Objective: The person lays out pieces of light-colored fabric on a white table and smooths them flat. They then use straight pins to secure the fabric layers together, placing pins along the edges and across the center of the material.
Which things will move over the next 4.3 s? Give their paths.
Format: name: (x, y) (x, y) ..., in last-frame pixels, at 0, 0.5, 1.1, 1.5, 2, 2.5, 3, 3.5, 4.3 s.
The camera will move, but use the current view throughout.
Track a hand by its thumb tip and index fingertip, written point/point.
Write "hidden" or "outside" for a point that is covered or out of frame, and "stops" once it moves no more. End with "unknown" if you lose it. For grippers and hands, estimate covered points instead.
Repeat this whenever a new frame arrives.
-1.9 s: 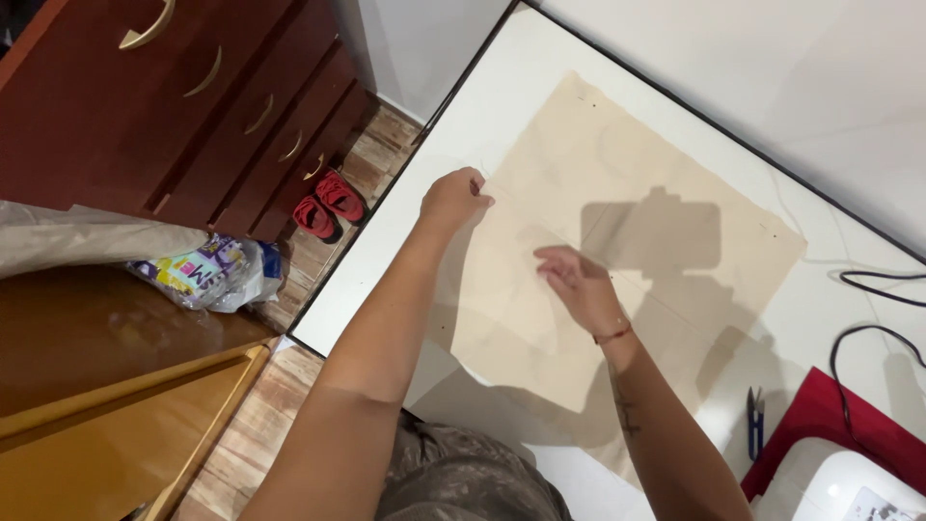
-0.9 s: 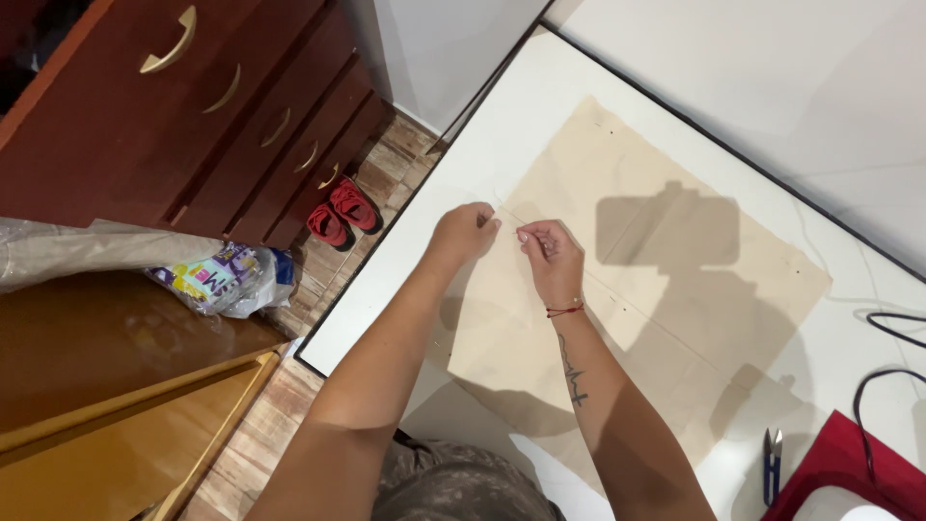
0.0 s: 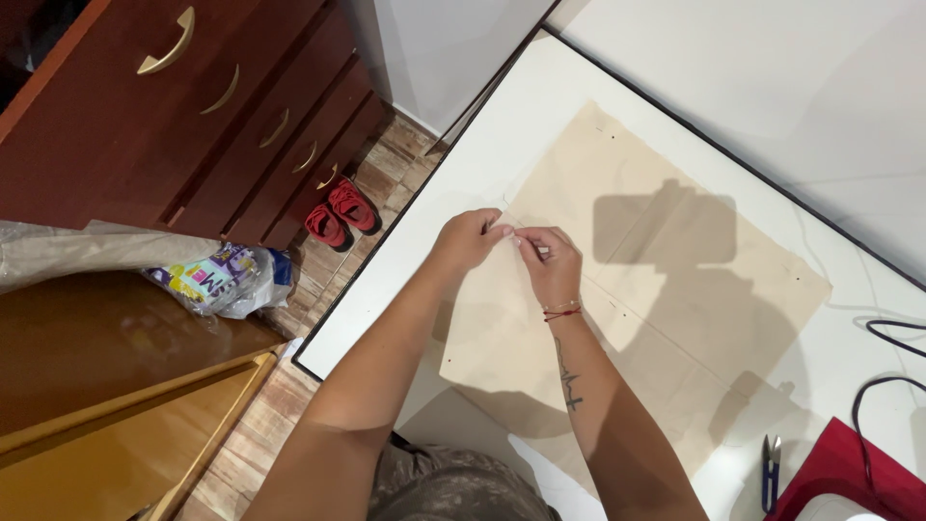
pinned beige fabric square: (629, 301) (629, 299) (631, 299) (628, 304) (623, 346) stops
straight pin: (512, 236) (515, 236) (514, 238) (499, 264) (499, 264) (499, 264) (499, 264) hidden hidden
left hand: (505, 231)/(499, 230) (496, 249)/(491, 244) (496, 250)/(485, 254) (484, 255)/(488, 230) (528, 288)/(530, 240) (494, 351)/(500, 300) (459, 354)/(460, 304) (470, 367)/(467, 320) (664, 371)/(685, 380)
right hand: (518, 238)/(517, 233) (519, 234)/(522, 231) (518, 234)/(521, 232) (548, 245)/(544, 234) (665, 377)/(707, 355) (605, 456)/(650, 428) outside outside (684, 427)/(689, 428)

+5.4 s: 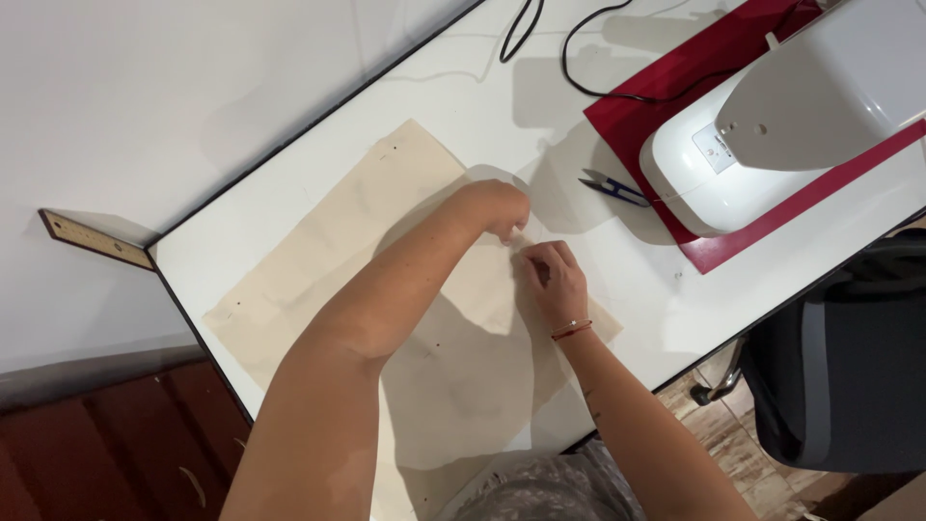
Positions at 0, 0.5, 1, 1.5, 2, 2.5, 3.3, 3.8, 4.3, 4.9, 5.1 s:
pinned beige fabric square: (412, 318) (417, 320) (416, 318) (417, 324) (415, 320) (414, 323) (461, 375) outside outside outside outside
dark-headed straight pin: (518, 252) (516, 253) (516, 257) (517, 259) (514, 256) outside outside stops
left hand: (505, 243)/(516, 232) (506, 245)/(515, 237) (498, 242)/(512, 238) (500, 245)/(516, 243) (492, 236)/(509, 226) (433, 312)/(428, 282) (379, 486)/(364, 484) unknown
right hand: (523, 261)/(525, 257) (524, 260)/(522, 259) (517, 260)/(523, 260) (520, 264)/(524, 262) (522, 260)/(527, 259) (532, 274)/(533, 244) (644, 382)/(628, 362) outside outside outside outside

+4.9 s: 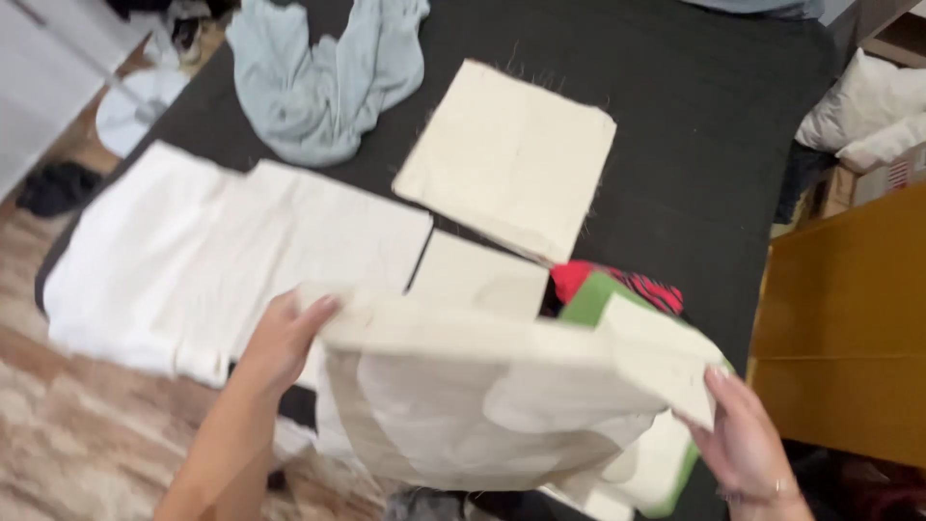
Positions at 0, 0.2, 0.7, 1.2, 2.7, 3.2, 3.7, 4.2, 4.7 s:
pinned beige fabric square: (499, 384) (493, 235) (538, 61) (510, 146) (513, 160) stops
leaf-print fabric square: (318, 253) (318, 253) (318, 253) (318, 253) (309, 259) (303, 266) (308, 261) (288, 263) (244, 311)
left hand: (335, 300)/(347, 292) (395, 151)/(397, 154) (420, 44)/(417, 36) (411, 185)/(407, 188) (405, 284)/(407, 265) (396, 281)/(398, 278) (406, 281)/(409, 271) (358, 274)/(362, 276) (347, 364)/(305, 398)
right hand: (708, 372)/(686, 363) (654, 211)/(639, 209) (680, 114)/(678, 105) (572, 254)/(576, 251) (508, 384)/(510, 373) (531, 406)/(530, 396) (523, 401)/(519, 393) (520, 397)/(515, 392) (490, 439)/(484, 413)

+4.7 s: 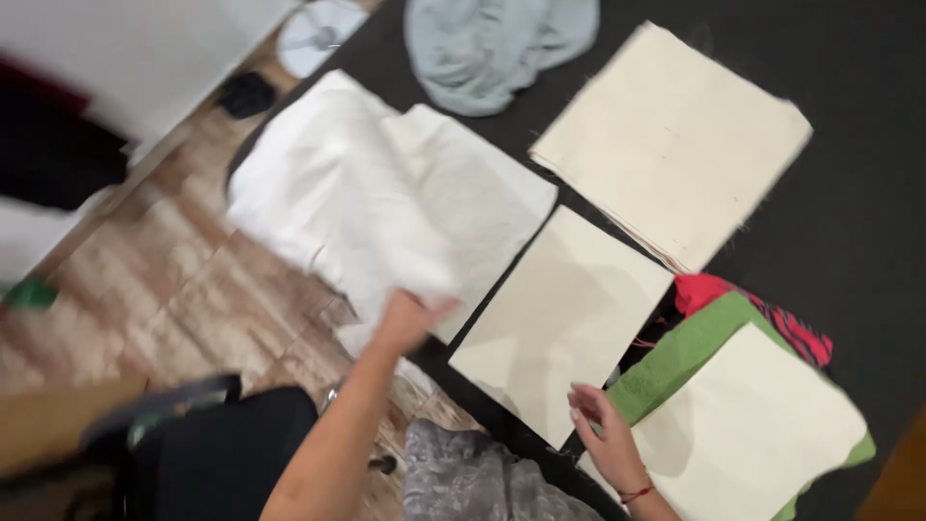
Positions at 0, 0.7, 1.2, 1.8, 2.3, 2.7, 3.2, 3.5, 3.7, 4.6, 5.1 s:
leaf-print fabric square: (383, 232) outside outside outside outside outside outside outside outside outside outside
left hand: (457, 303)/(417, 320) outside outside outside outside outside outside outside outside outside outside
right hand: (571, 413)/(571, 388) outside outside outside outside outside outside outside outside outside outside

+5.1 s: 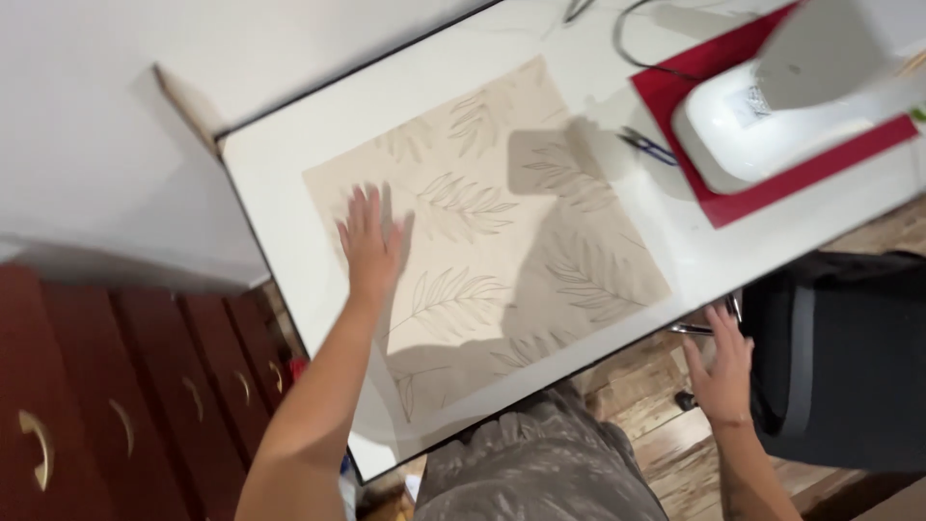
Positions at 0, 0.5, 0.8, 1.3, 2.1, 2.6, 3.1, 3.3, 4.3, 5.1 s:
plain cream fabric panel: hidden outside outside outside outside outside outside outside (539, 386) (548, 316)
left hand: (397, 224)/(374, 189) (730, 495)/(732, 458) outside outside outside outside outside outside outside/(720, 475) (451, 429)/(448, 407)
right hand: (684, 342)/(707, 308) outside outside outside outside outside outside outside outside (727, 209)/(681, 213)

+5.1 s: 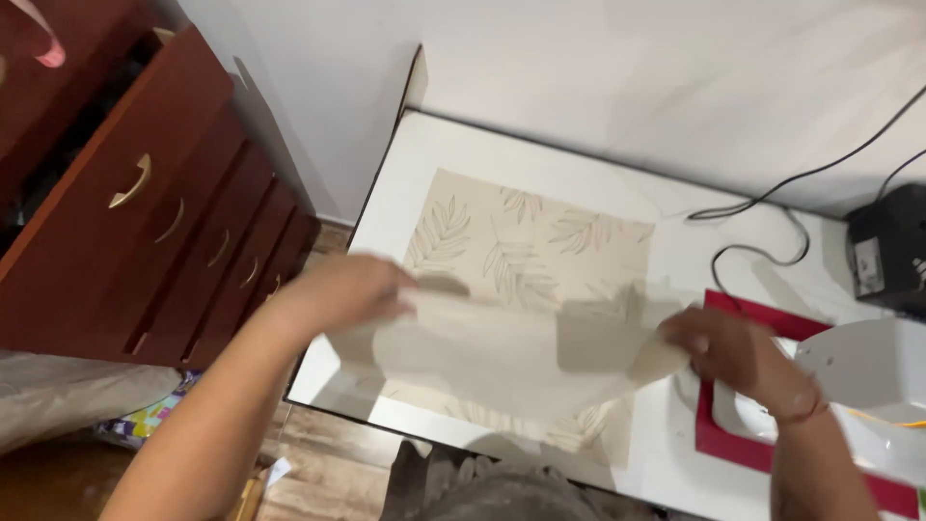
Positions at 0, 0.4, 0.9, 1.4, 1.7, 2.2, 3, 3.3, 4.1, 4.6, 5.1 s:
plain cream fabric panel: (514, 355) (581, 212) (525, 225) (530, 237) (539, 242) (531, 251) stops
left hand: (409, 309)/(415, 303) (391, 166)/(396, 160) (392, 252)/(408, 250) (422, 250)/(410, 229) (419, 253)/(417, 231) (415, 250)/(427, 233) (416, 266)/(422, 254) (416, 259)/(420, 249) (417, 272)/(409, 251) (402, 299)/(386, 276) (397, 296)/(387, 279)
right hand: (701, 351)/(667, 331) (808, 287)/(794, 270) (642, 349)/(638, 319) (643, 316)/(647, 323) (658, 323)/(658, 327) (639, 344)/(640, 351) (639, 342)/(643, 348) (640, 343)/(643, 349) (624, 349)/(648, 337) (631, 348)/(651, 337) (620, 353)/(641, 338)

